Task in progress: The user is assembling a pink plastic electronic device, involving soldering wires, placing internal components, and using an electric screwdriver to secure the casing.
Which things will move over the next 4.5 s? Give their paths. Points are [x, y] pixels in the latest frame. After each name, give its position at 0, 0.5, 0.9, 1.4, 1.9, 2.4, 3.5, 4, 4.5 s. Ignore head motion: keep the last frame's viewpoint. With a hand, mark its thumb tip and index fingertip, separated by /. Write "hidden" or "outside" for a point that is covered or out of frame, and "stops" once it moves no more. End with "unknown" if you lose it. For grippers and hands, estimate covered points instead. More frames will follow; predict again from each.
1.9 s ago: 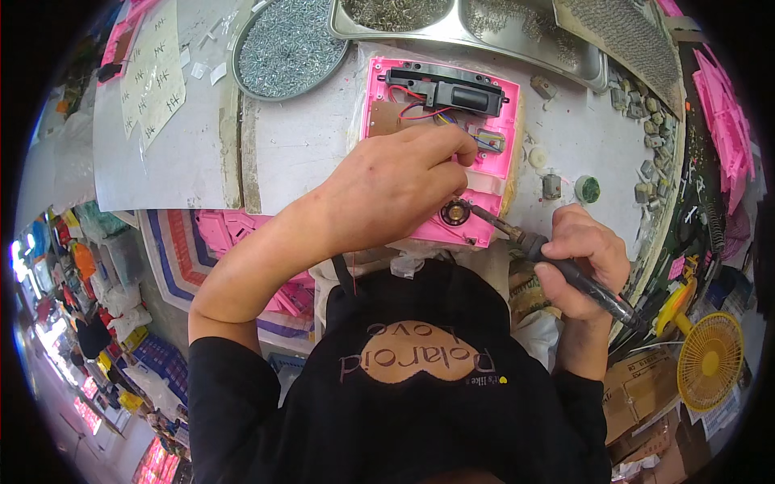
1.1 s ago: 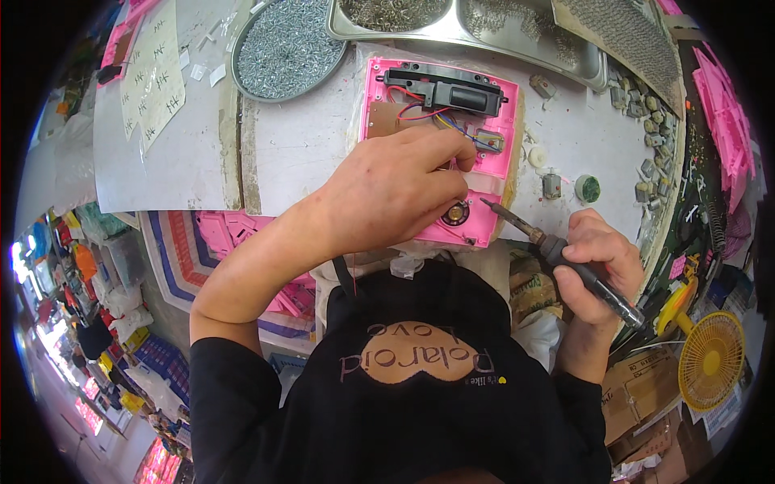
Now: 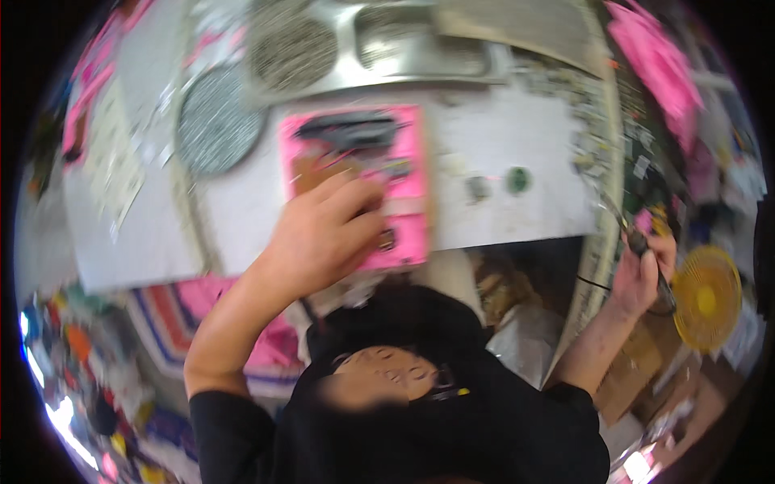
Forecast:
soldering iron: [637, 243] [679, 206] [672, 180] stops
left hand: [370, 233]/[379, 223] [358, 232]/[370, 220] [350, 242]/[371, 223] [372, 194]/[378, 180] [382, 191]/[393, 168] [379, 196]/[384, 172] [366, 197]/[372, 179] [371, 164]/[364, 133] [362, 160]/[363, 100]
right hand: [647, 251]/[649, 242] [685, 205]/[687, 206] [564, 187]/[562, 172] [407, 166]/[432, 162] [412, 167]/[437, 166] [408, 196]/[412, 187] [557, 91]/[561, 86] [715, 112]/[717, 113] unknown

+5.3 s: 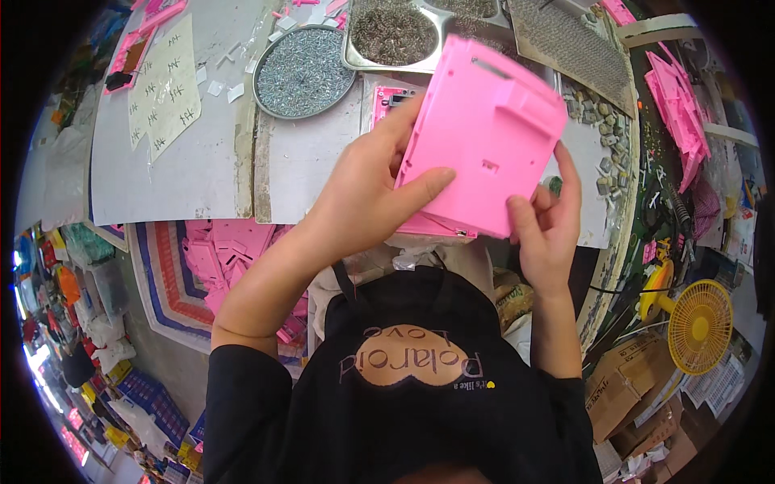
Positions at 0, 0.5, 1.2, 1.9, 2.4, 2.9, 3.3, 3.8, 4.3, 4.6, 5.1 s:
pink back cover: [482, 136] [436, 155] [428, 156] [418, 165] stops
left hand: [449, 170]/[436, 106] [416, 177]/[381, 104] [388, 214]/[368, 153] [378, 241]/[362, 181] [302, 88]/[296, 85] [358, 122]/[353, 117] [351, 139]/[347, 131] [372, 137]/[367, 127] [293, 84]/[287, 76] [284, 79]/[282, 76] [368, 153]/[362, 146]
right hand: [512, 191]/[547, 141] [473, 193]/[502, 139] [471, 188]/[478, 136] [471, 197]/[457, 149] [352, 67]/[348, 52] [312, 50]/[327, 44] [493, 55]/[498, 71] [477, 98]/[476, 90] [436, 72]/[441, 68] [314, 51]/[325, 51] [429, 98]/[432, 87]

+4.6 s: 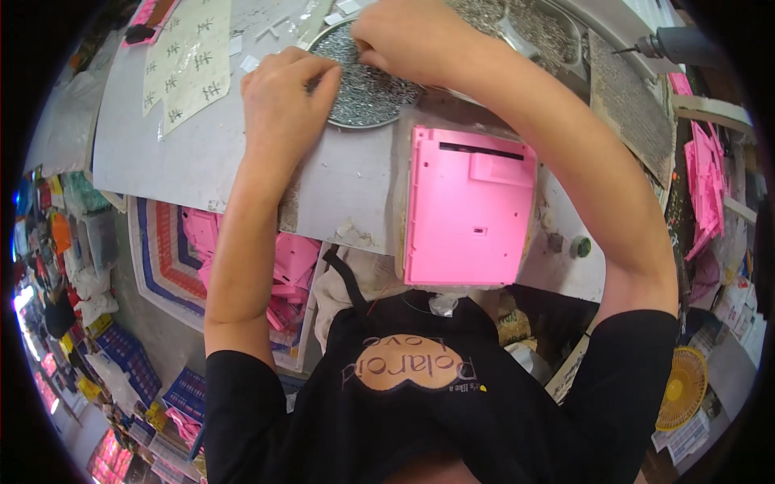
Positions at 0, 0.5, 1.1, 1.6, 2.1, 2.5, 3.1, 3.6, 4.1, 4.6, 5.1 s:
gray electric screwdriver: [687, 46] [687, 46] hidden hidden hidden [694, 393] [684, 412] [666, 377] [635, 377] [616, 388] [635, 355]
left hand: [333, 73]/[330, 68] [424, 192]/[421, 186] [493, 257]/[499, 250] [403, 128]/[378, 114] [354, 70]/[353, 61] [486, 246]/[498, 237] [470, 218]/[473, 191] [356, 57]/[341, 60] [452, 197]/[436, 189] [472, 250]/[461, 243] [474, 254]/[461, 245]
right hand: [372, 48]/[383, 49] [500, 146]/[507, 136] [522, 220]/[525, 200] [663, 152]/[668, 132] unknown

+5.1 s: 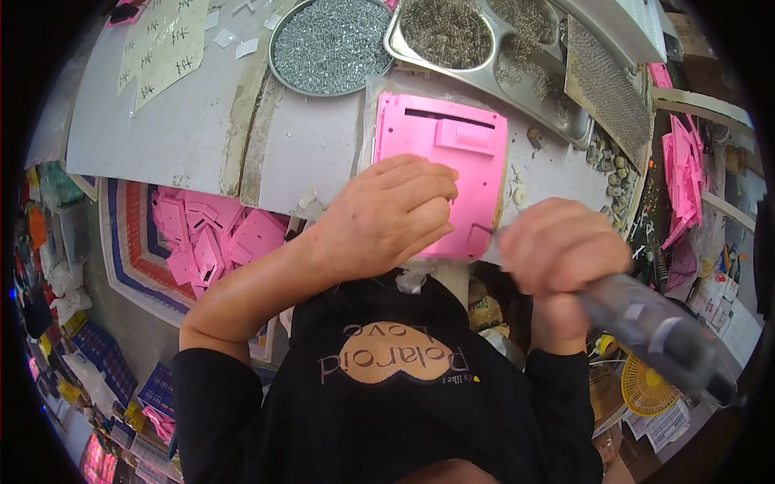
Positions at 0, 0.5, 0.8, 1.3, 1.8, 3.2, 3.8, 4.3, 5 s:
gray electric screwdriver: [630, 315] [644, 267] [655, 148] [640, 126] [673, 254] [530, 38] [534, 92] [566, 205] [518, 306]
left hand: [442, 229]/[429, 218] [440, 233]/[430, 223] [438, 231]/[433, 221] [438, 231]/[442, 216] [429, 212]/[436, 198] [337, 65]/[325, 73] [369, 149]/[366, 137] [377, 167]/[372, 157] [337, 47]/[335, 47]
right hand: [536, 302]/[556, 281] [547, 244]/[568, 224] [582, 119]/[583, 119] [561, 107]/[561, 103] [639, 342]/[636, 266] [410, 38]/[425, 48] [399, 101]/[413, 90] [549, 255]/[463, 145] [358, 283]/[381, 261]

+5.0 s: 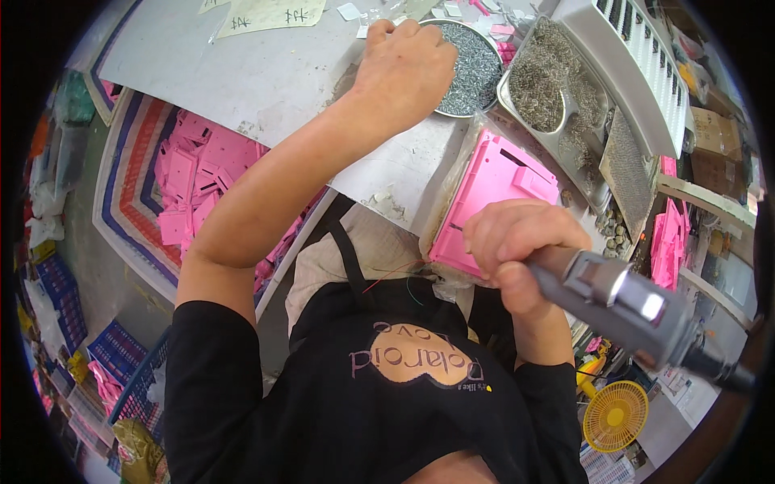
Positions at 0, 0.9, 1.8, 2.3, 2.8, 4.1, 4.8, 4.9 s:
pink back cover: [496, 200] [496, 200] [496, 200] [496, 200] [488, 215] hidden hidden hidden
gray electric screwdriver: [599, 294] [628, 339] [667, 329] [642, 273] [663, 345] [710, 290] [734, 122] [734, 122]
pink housing with brown circuit board: hidden hidden outside outside outside outside [448, 154] [498, 186]
left hand: [444, 68]/[440, 67] [443, 247]/[463, 236] [489, 240]/[519, 228] [494, 235]/[518, 223] [516, 188]/[519, 161] outside [306, 181]/[322, 165] [325, 200]/[346, 181]
right hand: [484, 270]/[503, 257] [577, 363]/[573, 309] [646, 313]/[665, 281] [607, 238]/[612, 233] [640, 314]/[649, 293] [672, 281]/[686, 239] [523, 222]/[505, 213] [524, 201]/[478, 192]

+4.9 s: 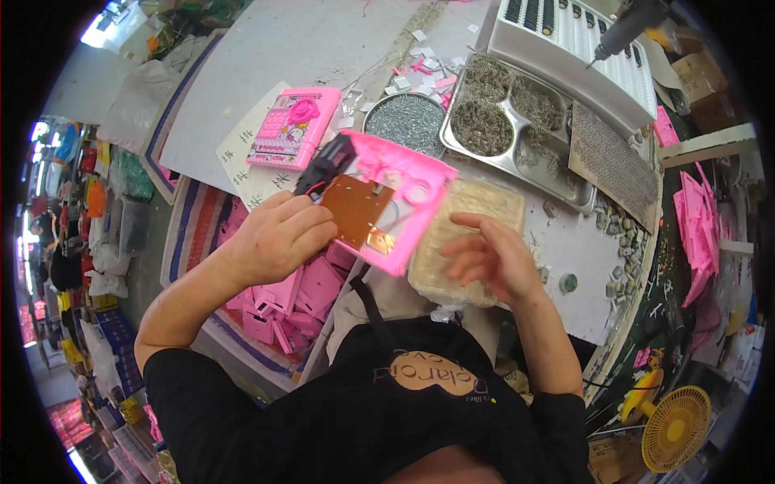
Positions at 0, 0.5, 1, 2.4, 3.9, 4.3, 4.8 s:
pink housing with brown circuit board: [378, 201] [423, 229] [469, 238] [471, 237] [473, 234] [477, 232] [471, 235]
left hand: [320, 243]/[329, 229] [358, 259]/[373, 251] [419, 227]/[434, 218] [406, 316]/[406, 304] [415, 284]/[417, 274] [420, 279]/[423, 270] [412, 286]/[420, 272]
right hand: [486, 220]/[451, 224] [472, 191]/[447, 168] [510, 257]/[511, 236] [425, 295]/[434, 281] [681, 108]/[676, 99] [491, 275]/[493, 266] [564, 248]/[566, 238]

